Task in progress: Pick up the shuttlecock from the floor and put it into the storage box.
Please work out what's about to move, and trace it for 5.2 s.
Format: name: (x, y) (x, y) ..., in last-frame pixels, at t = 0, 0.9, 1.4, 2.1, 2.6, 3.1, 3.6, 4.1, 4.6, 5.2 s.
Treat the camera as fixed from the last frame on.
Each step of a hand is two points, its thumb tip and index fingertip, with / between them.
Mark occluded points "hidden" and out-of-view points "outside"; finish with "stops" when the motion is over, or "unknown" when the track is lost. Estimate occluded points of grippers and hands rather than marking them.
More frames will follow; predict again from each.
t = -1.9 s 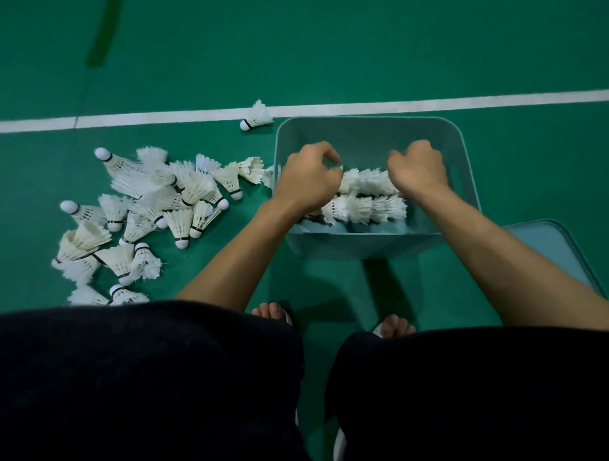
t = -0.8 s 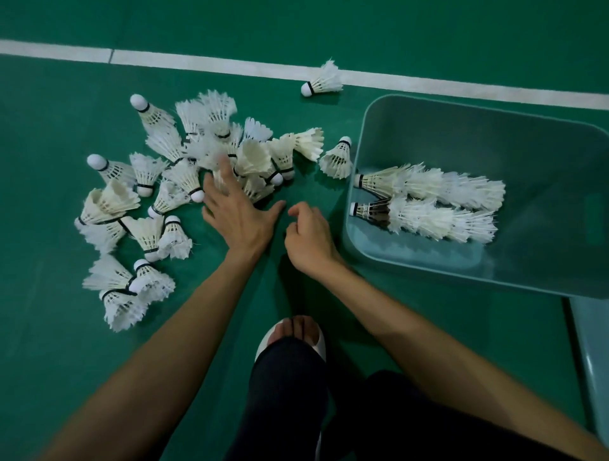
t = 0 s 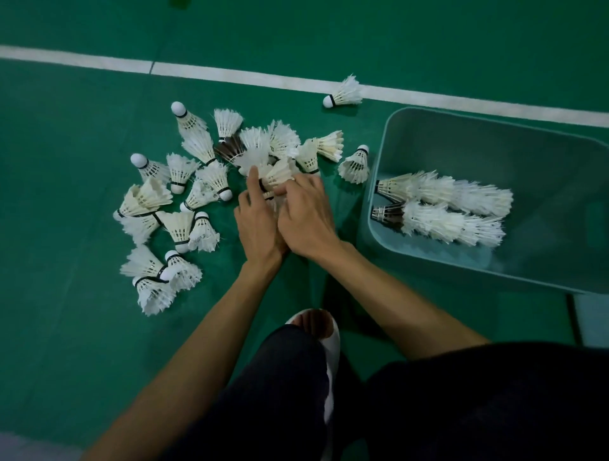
white feather shuttlecock: (278, 175) (318, 205) (306, 209) (528, 138) (517, 181) (509, 209) (503, 204) hidden hidden (502, 200)
bunch of white shuttlecocks: (269, 198) hidden hidden (451, 163) (456, 223) (444, 222) (424, 225) (440, 211) (450, 214) (420, 213)
left hand: (281, 196)/(251, 169) (313, 229)/(298, 217) unknown
right hand: (284, 200)/(278, 195) (307, 225)/(315, 225) (305, 232)/(306, 225) (553, 143)/(577, 116) (538, 225)/(530, 214) (514, 225)/(521, 217) (513, 223)/(515, 224) (485, 200)/(480, 200) (459, 229)/(467, 229) (440, 236)/(450, 237)

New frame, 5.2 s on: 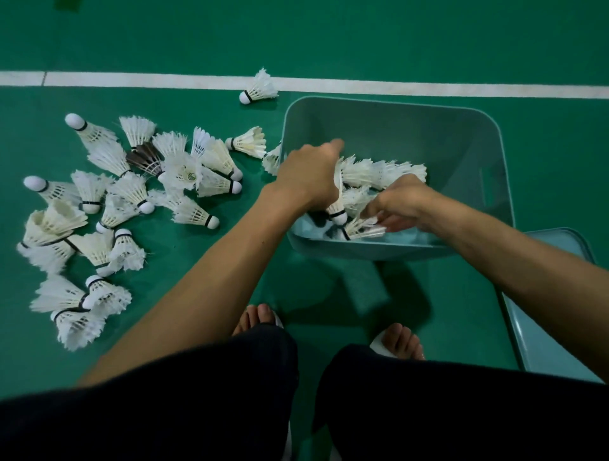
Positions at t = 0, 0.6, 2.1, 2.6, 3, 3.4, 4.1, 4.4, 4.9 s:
white shuttlecock: (218, 183) (218, 183) (218, 183) (218, 183) (218, 183) (227, 183) (225, 201) stops
bunch of white shuttlecocks: (338, 198) (343, 171) (329, 227) stops
white feather shuttlecock: (194, 213) (194, 213) (194, 213) (194, 213) (200, 216) (197, 231) (192, 265) (227, 215) (350, 192)
frayed white shuttlecock: (181, 172) (181, 172) (181, 172) (181, 172) (181, 172) (181, 172) (164, 220) (218, 147) (382, 230)
left hand: (323, 183)/(338, 151) (331, 165)/(335, 160) (359, 192)/(353, 197) (182, 179)/(174, 177) (197, 192)/(161, 205) (182, 198)/(180, 210) (177, 222)/(188, 238) (223, 167)/(227, 177) (357, 150)/(348, 152)
right hand: (362, 218)/(372, 217) (355, 220)/(357, 225) (358, 200)/(365, 212) (236, 155)/(232, 161) (225, 248)/(225, 224) (218, 225)/(202, 194) (191, 228)/(180, 211) (228, 162)/(234, 169) (396, 222)/(402, 215)

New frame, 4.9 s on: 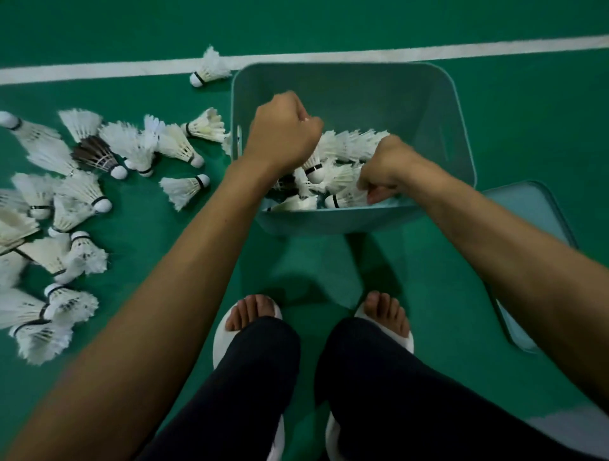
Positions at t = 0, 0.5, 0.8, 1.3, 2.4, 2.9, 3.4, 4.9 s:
cream shuttlecock: (179, 144) (179, 144) (179, 144) (179, 144) (179, 144) (179, 144) (179, 144) (170, 95)
white shuttlecock: (184, 189) (184, 189) (184, 189) (184, 189) (184, 189) (184, 189) (180, 187) (205, 98)
frayed white shuttlecock: (142, 157) (142, 157) (142, 157) (142, 157) (142, 157) (142, 157) (142, 157) (129, 97)
white feather shuttlecock: (310, 162) (308, 160) (312, 169) (332, 171) (330, 206) stops
frayed white shuttlecock: (348, 198) (325, 199) (323, 202) hidden hidden hidden (318, 203) (318, 203)
left hand: (311, 116)/(303, 120) (290, 129)/(285, 135) (302, 132)/(296, 140) (340, 137)/(314, 118) (294, 198)/(301, 208) (270, 118)/(278, 120) (150, 201)/(144, 202) (160, 76)/(151, 87)
right hand: (363, 189)/(368, 182) (335, 193)/(335, 195) (327, 196)/(333, 202) (344, 174)/(329, 143) (342, 205)/(350, 208) (303, 140)/(314, 148) (182, 243)/(181, 216) (216, 70)/(221, 83)

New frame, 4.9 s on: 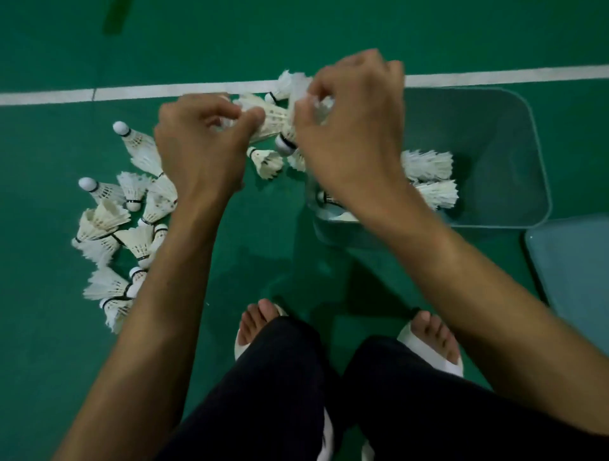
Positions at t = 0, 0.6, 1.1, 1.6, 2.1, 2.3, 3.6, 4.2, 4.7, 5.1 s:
bluish-white shuttlecock: hidden hidden hidden hidden (382, 202) (381, 205) (416, 198) (454, 217) (434, 223) (439, 220)
cream shuttlecock: (264, 116) (394, 181) (388, 188) (408, 191) (434, 209) (454, 213) (424, 221) stops
white shuttlecock: (294, 119) (439, 220) (404, 222) (403, 217) stops
frayed white shuttlecock: (228, 116) hidden hidden (357, 200) (358, 205) (356, 207) (387, 201) (383, 191) (382, 180) (407, 187)
left hand: (260, 101)/(249, 109) (391, 162)/(376, 165) (385, 169)/(371, 172) (403, 173)/(389, 172) (403, 179)/(365, 182) (404, 187)/(368, 182) (422, 170)/(402, 178) (407, 195)/(389, 176) (402, 190)/(380, 169) (412, 209)/(403, 159)
right hand: (309, 97)/(309, 108) (461, 209)/(458, 214) (419, 220)/(420, 221) (402, 186)/(397, 161) (427, 208)/(433, 196) (436, 207)/(447, 202) (419, 202)/(426, 200) (469, 194)/(472, 184) (441, 217)/(445, 219) (413, 190)/(401, 174)

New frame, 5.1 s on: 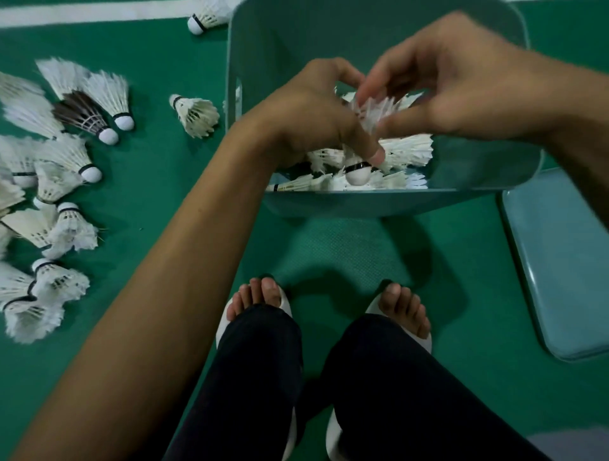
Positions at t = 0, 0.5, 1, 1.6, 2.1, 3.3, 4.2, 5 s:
white shuttlecock with black band: (209, 16) (209, 16) (209, 16) (209, 16) (209, 16) outside outside (309, 94)
cream shuttlecock: (194, 114) (194, 114) (194, 114) (194, 114) (194, 114) (219, 23) outside (335, 118)
off-white shuttlecock: hidden hidden hidden (228, 100) hidden outside (339, 59) (289, 86)
frayed white shuttlecock: (366, 138) (453, 167) (429, 178) (426, 180) (433, 175) stops
left hand: (375, 168)/(364, 99) (341, 155)/(332, 147) (314, 173)/(315, 171) (310, 179)/(318, 181) (291, 66)/(292, 50) (221, 44)/(211, 29) outside (328, 159)/(311, 139)
right hand: (375, 141)/(360, 119) (434, 143)/(438, 123) (430, 170)/(435, 166) (426, 169)/(431, 147) (308, 60)/(322, 70) outside (348, 43)/(347, 69) (298, 80)/(309, 82)

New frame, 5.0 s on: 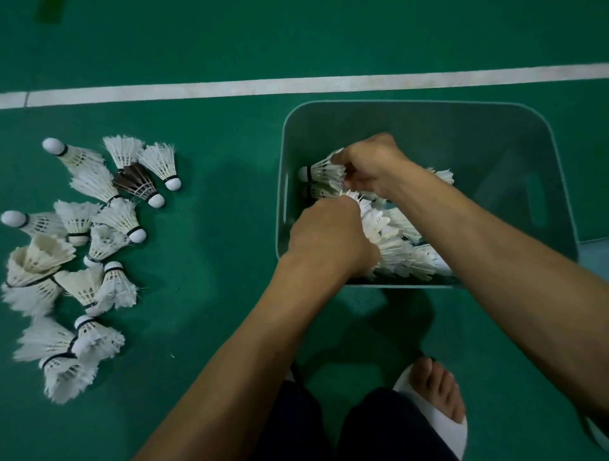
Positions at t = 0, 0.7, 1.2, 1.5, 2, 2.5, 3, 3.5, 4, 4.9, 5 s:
white shuttlecock with black band: (354, 204) (351, 213) (362, 227) (367, 225) (373, 191) (361, 167) (367, 166) stops
cream shuttlecock: (377, 226) (380, 229) (395, 162) (336, 175) (345, 165) stops
white shuttlecock: (117, 285) (117, 285) (117, 285) (117, 285) (117, 285) (117, 285) (117, 285) (117, 285) (117, 285) (118, 250) (121, 251)
white shuttlecock: (98, 337) (98, 337) (98, 337) (98, 337) (98, 337) (98, 337) (98, 337) (98, 337) (98, 337) (132, 285) (139, 287)
left hand: (362, 245)/(349, 231) (368, 253)/(345, 247) (371, 254)/(345, 249) (370, 246)/(345, 239) (383, 212)/(360, 230) (333, 202)/(301, 153) (343, 186)/(336, 157) (337, 181)/(341, 151) (181, 235)/(183, 231) (143, 277)/(94, 282) (165, 295)/(103, 278)
right hand: (333, 162)/(341, 162) (379, 216)/(388, 225) (421, 138)/(421, 152) (348, 152)/(351, 166) (377, 187)/(388, 197) (364, 169)/(373, 169) (378, 173)/(381, 169) (392, 156)/(403, 165) (193, 209)/(192, 213) (134, 262)/(138, 228) (144, 255)/(147, 220)

